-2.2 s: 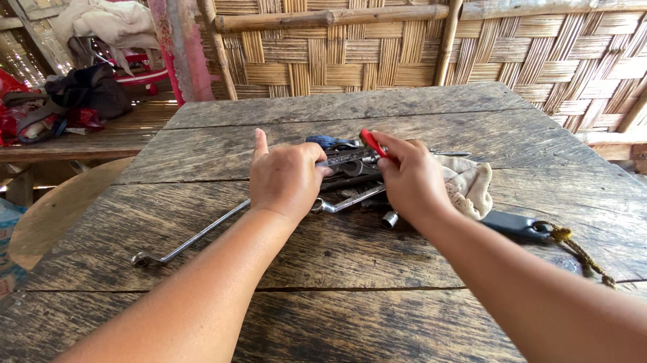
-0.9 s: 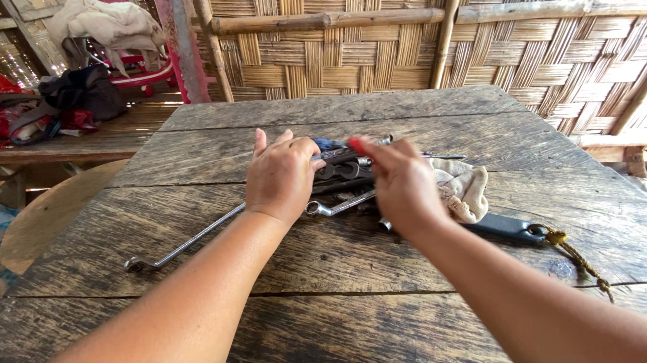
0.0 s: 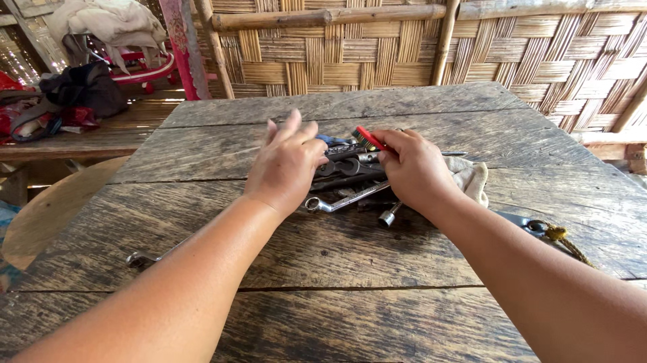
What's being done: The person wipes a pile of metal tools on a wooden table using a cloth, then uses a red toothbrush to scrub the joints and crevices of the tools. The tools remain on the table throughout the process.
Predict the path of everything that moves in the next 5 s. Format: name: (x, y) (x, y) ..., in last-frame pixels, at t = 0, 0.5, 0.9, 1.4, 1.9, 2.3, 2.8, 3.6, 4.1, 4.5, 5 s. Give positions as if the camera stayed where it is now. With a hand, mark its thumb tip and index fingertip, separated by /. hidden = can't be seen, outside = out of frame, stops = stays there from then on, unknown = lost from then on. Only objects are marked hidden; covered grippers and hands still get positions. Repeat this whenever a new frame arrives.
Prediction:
red and white toothbrush: (374, 141) (340, 154) (350, 151) (377, 146) (354, 142) (340, 152) (356, 139) (352, 141) (374, 139) (382, 148) (356, 160)
small chrome box-end wrench: (344, 147) (359, 139) (367, 140) (350, 145) (364, 131) (358, 136) (345, 139) (346, 149) (350, 151) stops
left hand: (327, 155)/(322, 155) (315, 153)/(321, 162) (317, 151)/(325, 165) (319, 156)/(318, 173) (324, 152)/(326, 155) (321, 153)/(331, 157) (329, 152)/(329, 162) (334, 159)/(328, 173) (337, 164)/(333, 175) stops
right hand: (380, 153)/(374, 131) (362, 172)/(338, 142) (374, 168)/(346, 139) (386, 162)/(373, 132) (374, 159)/(350, 134) (365, 165)/(341, 143) (375, 154)/(351, 132) (366, 153)/(348, 123) (380, 153)/(366, 124) (387, 155)/(371, 141) (372, 166)/(355, 154)

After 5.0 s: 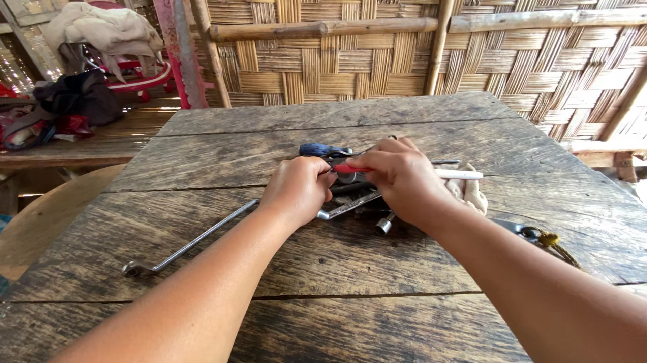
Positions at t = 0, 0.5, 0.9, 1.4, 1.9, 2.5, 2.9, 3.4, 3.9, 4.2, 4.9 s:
red and white toothbrush: (354, 168) (377, 156) (371, 157) (394, 121) (371, 129) (373, 121) (371, 121) (369, 119) (368, 115) (382, 123) (374, 118)
small chrome box-end wrench: (348, 162) (348, 166) (344, 166) (364, 157) (352, 175) (345, 172) (349, 176) (348, 176) stops
left hand: (333, 175)/(332, 187) (335, 175)/(334, 190) (333, 175)/(333, 186) (343, 189)/(342, 189) (363, 165)/(355, 146) (355, 139)/(349, 103) (366, 139)/(360, 110) (367, 138)/(363, 109) (362, 140)/(362, 120) (362, 140)/(357, 111) (361, 133)/(354, 109)
right hand: (369, 174)/(352, 162) (384, 164)/(370, 156) (380, 162)/(364, 155) (397, 133)/(388, 114) (372, 138)/(357, 120) (377, 132)/(367, 116) (381, 131)/(369, 120) (379, 125)/(368, 117) (381, 120)/(370, 120) (387, 131)/(366, 115) (382, 128)/(371, 122)

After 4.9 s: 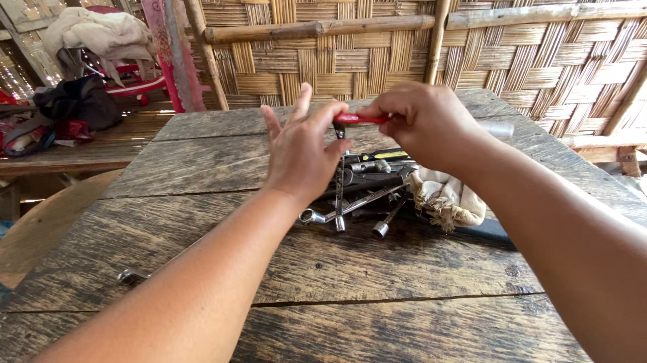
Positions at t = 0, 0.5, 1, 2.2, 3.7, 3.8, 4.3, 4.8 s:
red and white toothbrush: (370, 119) (365, 120) (364, 124) (344, 115) (369, 129) (370, 120) (370, 113) (377, 112)
right hand: (378, 130)/(367, 123) (373, 126)/(362, 123) (376, 132)/(363, 123) (376, 109)/(347, 111) (379, 138)/(368, 138) (376, 128)/(364, 123) (376, 120)/(365, 117) (386, 122)/(373, 117)

